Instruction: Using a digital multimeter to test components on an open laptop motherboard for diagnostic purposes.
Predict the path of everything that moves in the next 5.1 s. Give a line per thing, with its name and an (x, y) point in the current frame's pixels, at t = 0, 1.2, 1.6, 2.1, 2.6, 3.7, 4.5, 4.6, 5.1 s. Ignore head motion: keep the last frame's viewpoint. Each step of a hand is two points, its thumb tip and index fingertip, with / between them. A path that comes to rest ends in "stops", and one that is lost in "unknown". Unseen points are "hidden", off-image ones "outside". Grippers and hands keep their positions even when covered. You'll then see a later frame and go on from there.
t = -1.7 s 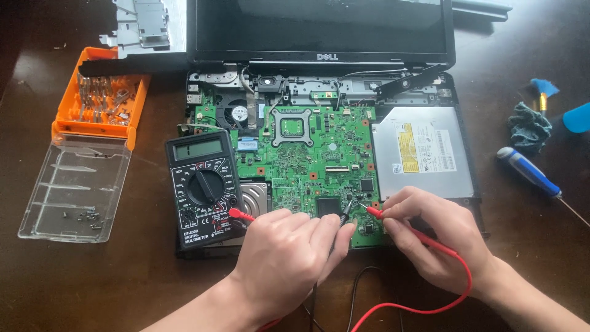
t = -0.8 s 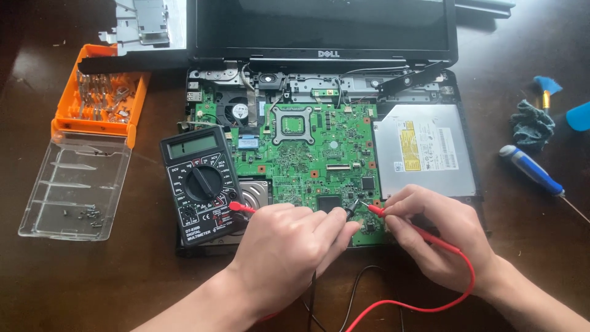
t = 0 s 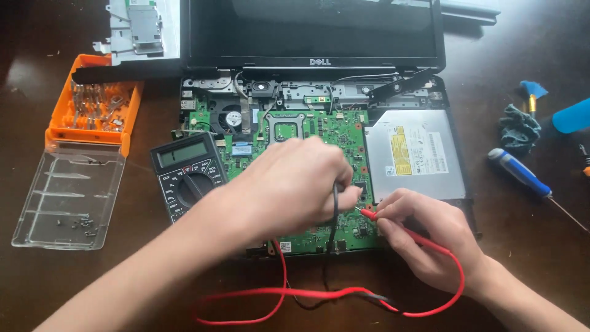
black multimeter probe: (337, 189) (358, 191) (351, 188) (359, 191) (364, 194) (367, 192) (333, 182) (333, 182) (353, 186)
left hand: (356, 192)/(316, 205) (362, 193)/(325, 194) (354, 188)/(316, 192) (354, 189)/(326, 193) (342, 192)/(330, 196) (349, 194)/(329, 201) (353, 179)/(305, 198) (353, 179)/(306, 195) (349, 181)/(315, 191)
right hand: (382, 223)/(384, 227) (381, 223)/(383, 227) (379, 225)/(379, 225) (380, 225)/(378, 224) (380, 225)/(380, 225) (379, 226)/(378, 225) (371, 231)/(371, 221) stops

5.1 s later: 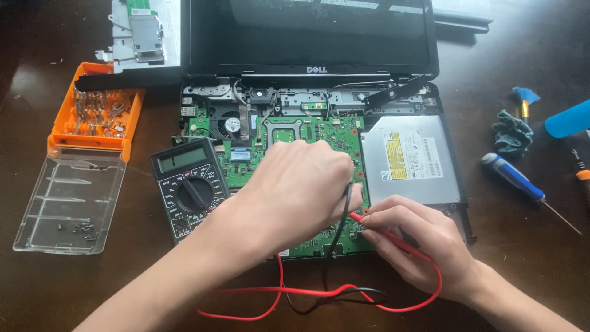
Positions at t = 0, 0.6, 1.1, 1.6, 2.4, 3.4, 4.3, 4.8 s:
black multimeter probe: (349, 190) (346, 183) (339, 198) (337, 202) (326, 195) (325, 195) (326, 197) (327, 199)
left hand: (345, 185)/(312, 195) (365, 191)/(327, 195) (359, 198)/(322, 207) (359, 200)/(324, 198) (349, 198)/(332, 203) (347, 195)/(329, 202) (348, 191)/(321, 210) (349, 194)/(321, 210)

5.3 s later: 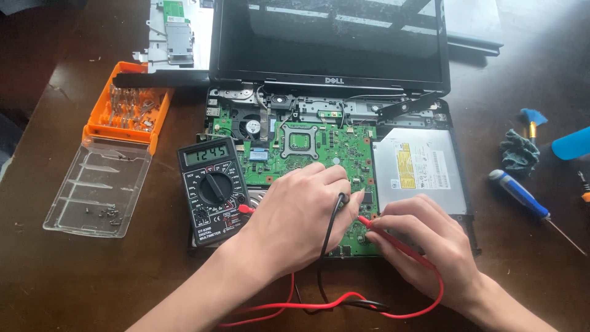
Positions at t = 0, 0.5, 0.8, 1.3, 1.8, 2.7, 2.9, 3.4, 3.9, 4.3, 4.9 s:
red multimeter probe: (389, 238) (388, 237) (389, 237) (389, 236) (396, 236) (401, 238) (401, 238) (401, 240) (400, 241) (399, 243) (411, 208)
left hand: (362, 196)/(335, 210) (363, 197)/(334, 210) (363, 198)/(333, 210) (363, 198)/(334, 212) (364, 198)/(334, 212) (370, 201)/(342, 216) (370, 203)/(345, 215) (369, 203)/(343, 217) (371, 203)/(346, 217) (373, 203)/(346, 217) (367, 198)/(336, 218)
right hand: (372, 234)/(374, 225) (372, 235)/(375, 225) (372, 235)/(375, 226) (373, 235)/(375, 226) (377, 235)/(382, 228) (383, 229)/(389, 232) (384, 230)/(390, 235) (384, 229)/(390, 234) (382, 230)/(388, 235) (381, 232)/(385, 234) (405, 224)/(377, 205)

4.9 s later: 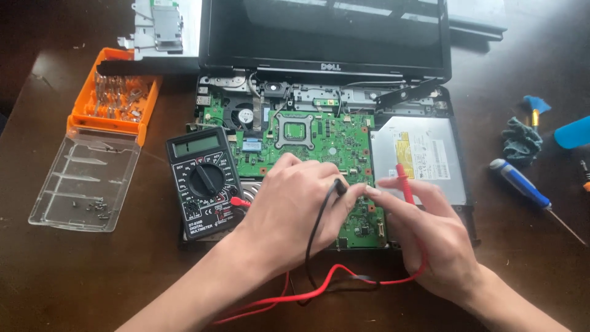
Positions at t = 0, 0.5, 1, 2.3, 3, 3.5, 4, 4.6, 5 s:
red multimeter probe: (409, 198) (395, 202) (387, 197) (388, 186) (362, 199) (348, 206) (341, 218) (347, 199) (344, 203)
black multimeter probe: (339, 187) (338, 181) (338, 180) (351, 324) outside outside outside stops
left hand: (364, 189)/(331, 210) (358, 184)/(323, 207) (357, 184)/(323, 206) (349, 309)/(354, 311) (334, 313)/(336, 296) (334, 320)/(324, 302) (332, 317)/(329, 325) (321, 314)/(328, 327) (323, 317)/(331, 325)
right hand: (403, 215)/(374, 196) (382, 213)/(361, 197) (365, 223)/(361, 191) (343, 246)/(352, 183) (334, 282)/(326, 202) (326, 285)/(316, 200) (332, 299)/(314, 209) (334, 296)/(316, 198) (329, 286)/(316, 198)

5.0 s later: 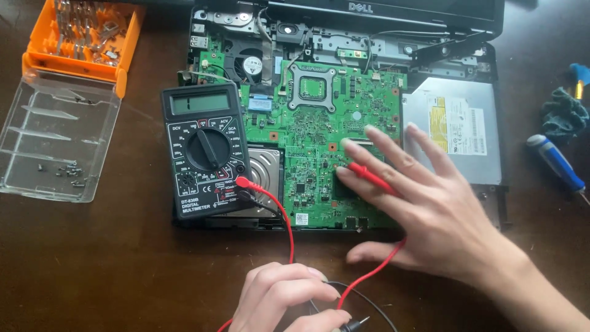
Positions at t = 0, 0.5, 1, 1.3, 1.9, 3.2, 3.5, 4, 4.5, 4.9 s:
red multimeter probe: (373, 179) (459, 187) (481, 197) (460, 190) (452, 206) (448, 211) (448, 211) (448, 211) (440, 198) (440, 195)
black multimeter probe: (348, 326) (342, 323) (355, 319) (365, 262) (368, 216) (377, 226) (378, 227) (378, 228) (383, 226) (389, 225)
left hand: (347, 310)/(355, 320) (344, 311)/(349, 317) (345, 312)/(356, 301) (404, 237)/(399, 215) (379, 204)/(395, 185) (386, 204)/(397, 191) (385, 202)/(396, 192) (388, 203)/(397, 193) (396, 197)/(399, 186) (397, 197)/(400, 185)
right hand: (348, 271)/(339, 172) (374, 281)/(387, 191) (546, 255)/(471, 171) (479, 182)/(441, 187) (430, 200)/(447, 205) (426, 205)/(444, 210) (425, 205)/(443, 210) (427, 205)/(445, 212) (423, 197)/(431, 197) (425, 192)/(435, 197)

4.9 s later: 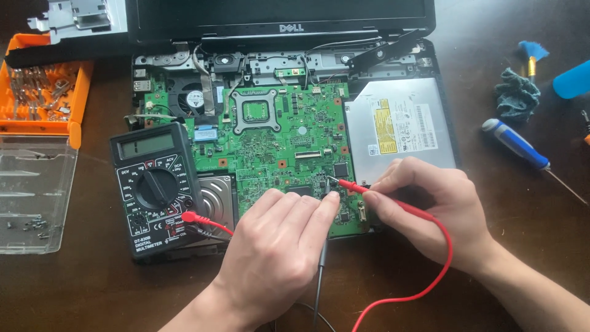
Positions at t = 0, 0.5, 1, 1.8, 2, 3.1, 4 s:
red multimeter probe: (383, 198) (382, 168) (374, 153) stops
left hand: (329, 209)/(334, 196) (330, 206)/(331, 200) (335, 208)/(332, 200) (331, 208)/(334, 200) (331, 210)/(335, 200) (333, 209)/(335, 200) (329, 211)/(323, 193)
right hand: (368, 198)/(379, 201) (363, 169)/(380, 179) (371, 175)/(369, 149) (370, 144)/(366, 150) stops

